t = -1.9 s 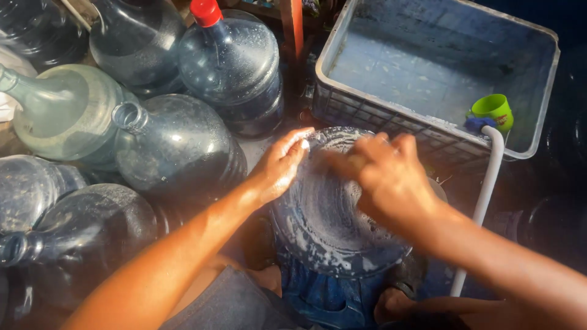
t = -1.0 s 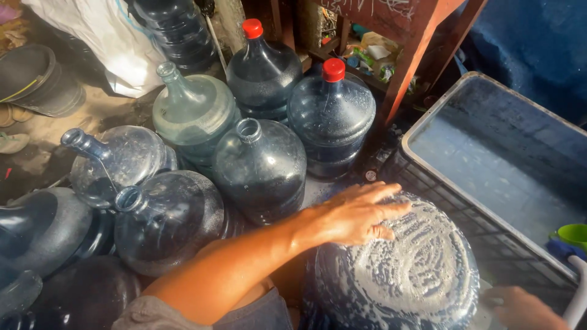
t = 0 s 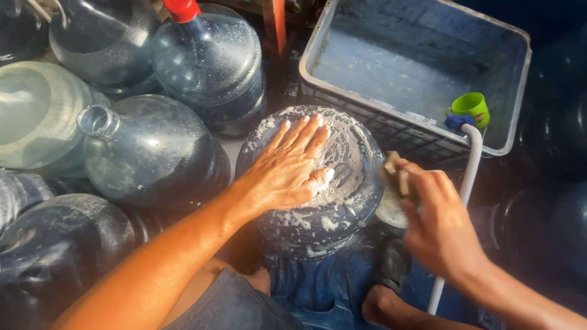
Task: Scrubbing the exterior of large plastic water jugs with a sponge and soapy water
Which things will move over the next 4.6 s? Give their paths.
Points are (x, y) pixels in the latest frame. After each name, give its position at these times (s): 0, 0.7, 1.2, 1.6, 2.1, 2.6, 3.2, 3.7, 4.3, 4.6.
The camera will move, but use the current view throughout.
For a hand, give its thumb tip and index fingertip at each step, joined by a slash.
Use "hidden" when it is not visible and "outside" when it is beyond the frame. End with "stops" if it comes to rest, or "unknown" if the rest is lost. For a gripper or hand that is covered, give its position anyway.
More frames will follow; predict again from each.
soapy blue water jug: (310, 182) (311, 179) (310, 178) (301, 178) (299, 176) (302, 175) (303, 180) (307, 181) (304, 183) (299, 183)
small wooden scrub brush: (394, 176) (348, 183) (361, 173) (377, 167) (344, 217) (368, 174) (348, 167) (336, 180) (381, 179) (366, 196)
left hand: (321, 171)/(321, 128) (326, 173)/(321, 130) (324, 170)/(326, 131) (310, 164)/(313, 127) (308, 163)/(310, 128) (315, 176)/(322, 139) (315, 182)/(332, 150) (316, 177)/(333, 149) (309, 176)/(317, 139) (307, 174)/(318, 139)
right hand: (409, 211)/(400, 167) (395, 226)/(350, 179) (386, 210)/(358, 173) (378, 195)/(377, 164) (355, 221)/(346, 205) (369, 208)/(367, 176) (369, 203)/(349, 169) (374, 212)/(335, 182) (374, 213)/(381, 181) (363, 217)/(364, 195)

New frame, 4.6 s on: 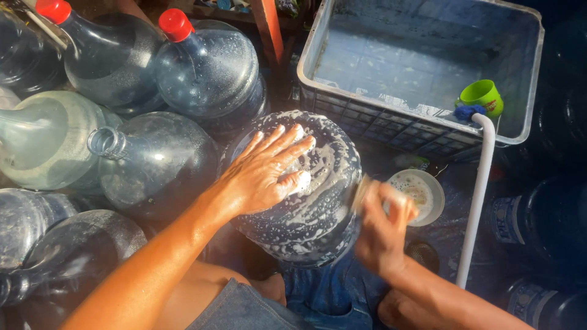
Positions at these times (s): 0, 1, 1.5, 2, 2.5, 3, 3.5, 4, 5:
soapy blue water jug: (293, 186) (291, 181) (288, 179) (292, 184) (303, 186) (307, 192) (308, 195) (313, 197) (309, 212)
small wooden scrub brush: (361, 195) (367, 174) (338, 215) (351, 171) (340, 161) (318, 232) (378, 160) (338, 124) (279, 152)
left hand: (301, 176)/(311, 140) (301, 166)/(311, 133) (308, 162)/(308, 131) (306, 176)/(318, 145) (312, 185)/(335, 160) (313, 193)/(326, 157) (307, 201)/(327, 160) (326, 209)/(339, 169) (325, 226)/(334, 188)
right hand: (360, 217)/(358, 195) (358, 199)/(365, 175) (344, 217)/(344, 203) (363, 206)/(353, 171) (376, 200)/(339, 161) (364, 271)/(316, 209) (387, 194)/(368, 164) (366, 148)/(332, 122) (289, 146)/(277, 153)

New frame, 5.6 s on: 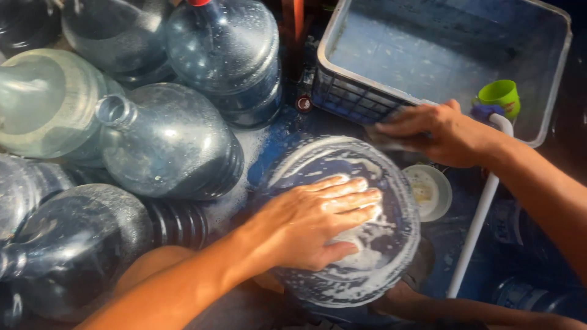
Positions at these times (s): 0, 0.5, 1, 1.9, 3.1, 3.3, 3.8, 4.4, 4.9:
soapy blue water jug: (339, 220) (317, 203) (312, 181) (302, 181) (313, 180) (312, 180) (313, 181) (318, 185) (349, 206)
small wooden scrub brush: (387, 136) (407, 195) (395, 182) (374, 207) (397, 167) (388, 193) (390, 179) (401, 166) (388, 132)
left hand: (354, 246)/(373, 207) (346, 208)/(349, 180) (341, 177)/(343, 134) (339, 154)/(327, 121) (351, 176)/(352, 139) (346, 178)/(356, 145) (347, 184)/(360, 153) (353, 198)/(371, 179) (395, 240)/(407, 223)
right hand: (404, 147)/(377, 136) (415, 206)/(411, 207) (396, 209)/(404, 169) (369, 206)/(370, 207) (388, 185)/(403, 165) (379, 206)/(392, 188) (384, 200)/(395, 177) (397, 194)/(402, 161) (400, 141)/(379, 127)

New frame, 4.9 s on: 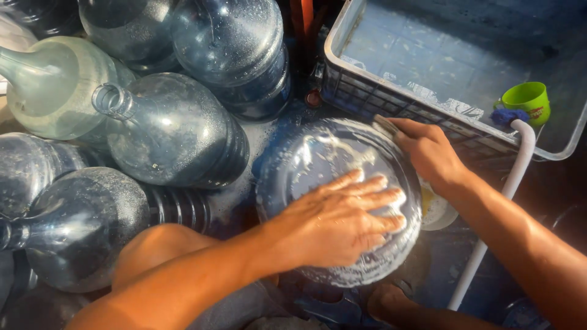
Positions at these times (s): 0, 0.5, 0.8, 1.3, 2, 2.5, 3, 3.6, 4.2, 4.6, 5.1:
soapy blue water jug: (338, 202) (350, 240) (344, 229) (339, 238) (323, 209) (329, 210) (321, 205) (317, 194) (329, 214) (342, 227) (341, 229)
small wooden scrub brush: (387, 129) (282, 186) (294, 153) (311, 144) (304, 124) (318, 119) (322, 112) (283, 150) (282, 151) (289, 205) (299, 165)
left hand: (381, 237)/(397, 223) (398, 272)/(414, 263) (390, 255)/(395, 248) (349, 293)/(359, 248) (342, 236)/(342, 201) (357, 256)/(375, 235) (346, 241)/(348, 238) (322, 243)/(351, 222) (328, 255)/(363, 232) (342, 266)/(370, 256) (339, 262)/(370, 238)
right hand: (398, 139)/(380, 124) (316, 176)/(276, 177) (325, 147)/(294, 141) (326, 152)/(302, 146) (326, 147)/(300, 128) (339, 137)/(310, 116) (338, 127)/(316, 110) (312, 163)/(281, 148) (316, 158)/(281, 155) (294, 190)/(288, 211) (334, 156)/(299, 164)

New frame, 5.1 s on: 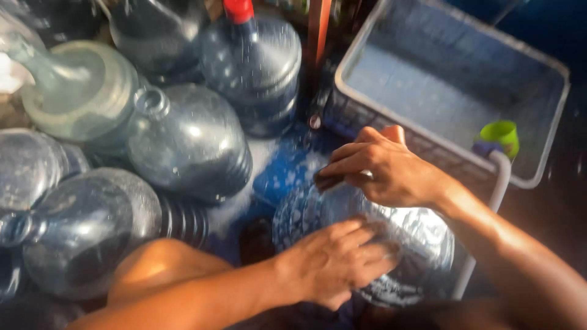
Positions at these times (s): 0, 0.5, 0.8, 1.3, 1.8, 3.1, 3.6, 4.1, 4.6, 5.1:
soapy blue water jug: (363, 240) (359, 233) (356, 233) (355, 233) (351, 219) (342, 187) (352, 191) (348, 192) (346, 188) (350, 192)
small wooden scrub brush: (327, 180) (352, 147) (344, 148) (346, 154) (324, 150) (368, 133) (324, 182) (352, 131) (338, 205) (355, 208)
left hand: (359, 271)/(392, 248) (385, 309)/(361, 254) (380, 279)/(368, 215) (368, 260)/(357, 214) (367, 246)/(345, 187) (336, 213)/(304, 150) (347, 222)/(305, 145) (351, 223)/(312, 149) (345, 217)/(304, 144) (353, 226)/(310, 149)
right hand: (360, 174)/(328, 178) (369, 158)/(341, 152) (368, 159)/(336, 149) (368, 172)/(339, 158) (349, 168)/(329, 143) (383, 162)/(353, 140) (354, 191)/(327, 167) (366, 161)/(348, 131) (375, 209)/(346, 202) (384, 209)/(359, 209)

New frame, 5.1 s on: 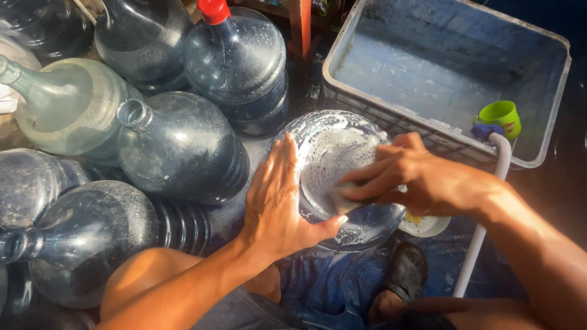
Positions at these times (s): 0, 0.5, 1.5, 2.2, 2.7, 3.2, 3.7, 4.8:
soapy blue water jug: (336, 182) (333, 180) (329, 179) (312, 179) (313, 178) (307, 177) (301, 175) (297, 175)
small wooden scrub brush: (343, 197) (379, 189) (420, 206) (365, 181) (331, 201) (370, 176) (322, 195) (368, 185)
left hand: (342, 216)/(290, 140) (333, 236)/(290, 151) (326, 191)/(318, 149) (345, 170)/(334, 125) (340, 160)/(333, 121) (334, 147)/(321, 114) (330, 139)/(312, 109) (322, 135)/(299, 111)
right hand: (374, 196)/(347, 198) (409, 188)/(377, 184) (432, 216)/(429, 208) (383, 216)/(364, 186) (379, 223)/(342, 185) (372, 201)/(364, 178) (336, 215)/(329, 194) (360, 212)/(364, 189)

